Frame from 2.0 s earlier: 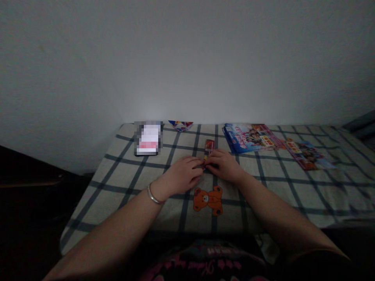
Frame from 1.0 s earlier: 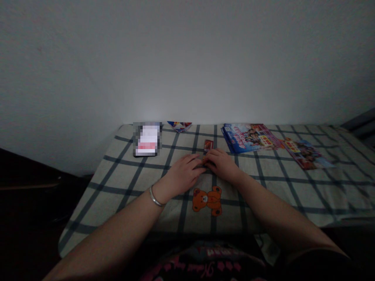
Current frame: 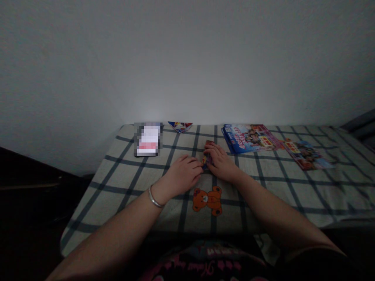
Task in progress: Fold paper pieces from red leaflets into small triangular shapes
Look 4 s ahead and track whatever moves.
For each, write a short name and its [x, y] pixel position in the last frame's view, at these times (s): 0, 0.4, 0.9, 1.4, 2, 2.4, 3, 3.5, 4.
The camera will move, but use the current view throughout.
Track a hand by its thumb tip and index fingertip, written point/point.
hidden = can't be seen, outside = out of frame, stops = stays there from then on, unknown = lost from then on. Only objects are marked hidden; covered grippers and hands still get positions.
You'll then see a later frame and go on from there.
small folded red and blue leaflet paper: [207, 155] [207, 155] [207, 155] [207, 155] [197, 156] [199, 154] [204, 158] stops
left hand: [200, 175]/[202, 173] [199, 176]/[200, 174] [199, 175]/[200, 174] [200, 174]/[200, 172] [195, 167]/[192, 152] [194, 165]/[197, 151] [194, 163]/[199, 161] [194, 166]/[202, 157] [198, 173]/[202, 172]
right hand: [209, 163]/[204, 155] [207, 167]/[203, 153] [214, 163]/[205, 151] [214, 159]/[211, 146] [210, 163]/[202, 153] [210, 162]/[207, 141] [212, 159]/[208, 151] [212, 160]/[209, 158] [208, 166]/[206, 167]

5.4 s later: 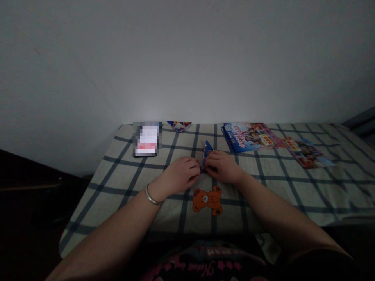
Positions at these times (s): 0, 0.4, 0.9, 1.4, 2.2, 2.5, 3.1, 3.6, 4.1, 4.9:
right hand: [207, 169]/[205, 171] [205, 166]/[204, 168] [205, 166]/[205, 166] [206, 165]/[205, 163] [207, 164]/[204, 160] [207, 163]/[204, 160] [207, 165]/[202, 157] [205, 167]/[200, 150] [210, 165]/[201, 150] [211, 160]/[208, 147]

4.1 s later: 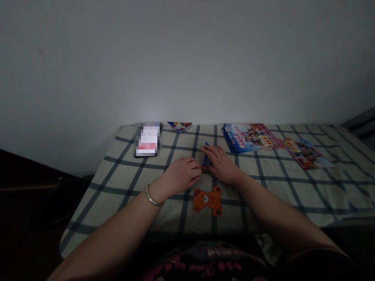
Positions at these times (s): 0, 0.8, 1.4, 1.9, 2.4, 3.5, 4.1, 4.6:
small folded red and blue leaflet paper: [206, 158] [205, 157] [199, 153] [207, 154] [204, 158] [200, 164] stops
left hand: [199, 177]/[199, 176] [200, 174]/[196, 173] [196, 169]/[199, 150] [201, 175]/[210, 158] [200, 172]/[204, 149] [192, 162]/[203, 154] [190, 164]/[204, 157] [191, 166]/[203, 162]
right hand: [210, 166]/[201, 151] [211, 160]/[208, 148] [209, 161]/[206, 143] [204, 165]/[203, 143] [204, 165]/[202, 144] [209, 160]/[199, 153] [209, 162]/[199, 159] [209, 163]/[199, 158]

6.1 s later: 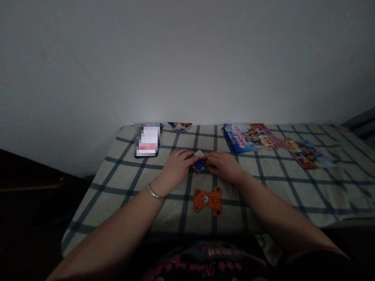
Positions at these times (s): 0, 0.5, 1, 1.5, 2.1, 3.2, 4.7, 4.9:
left hand: [189, 163]/[199, 158] [195, 166]/[199, 160] [199, 168]/[200, 157] [198, 168]/[199, 155] [198, 168]/[197, 153] [199, 168]/[197, 153] [194, 168]/[196, 163] [194, 167]/[196, 164]
right hand: [208, 166]/[206, 168] [209, 166]/[205, 167] [206, 165]/[201, 163] [205, 166]/[202, 165] [204, 162]/[198, 152] [207, 163]/[205, 160] [206, 168]/[201, 162] [205, 170]/[200, 161]

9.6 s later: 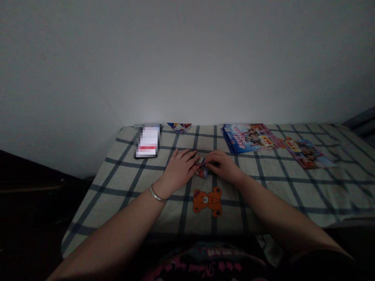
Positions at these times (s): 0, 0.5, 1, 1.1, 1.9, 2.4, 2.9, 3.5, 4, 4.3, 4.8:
left hand: [197, 166]/[200, 158] [199, 168]/[199, 166] [199, 170]/[198, 172] [198, 169]/[198, 170] [199, 166]/[201, 161] stops

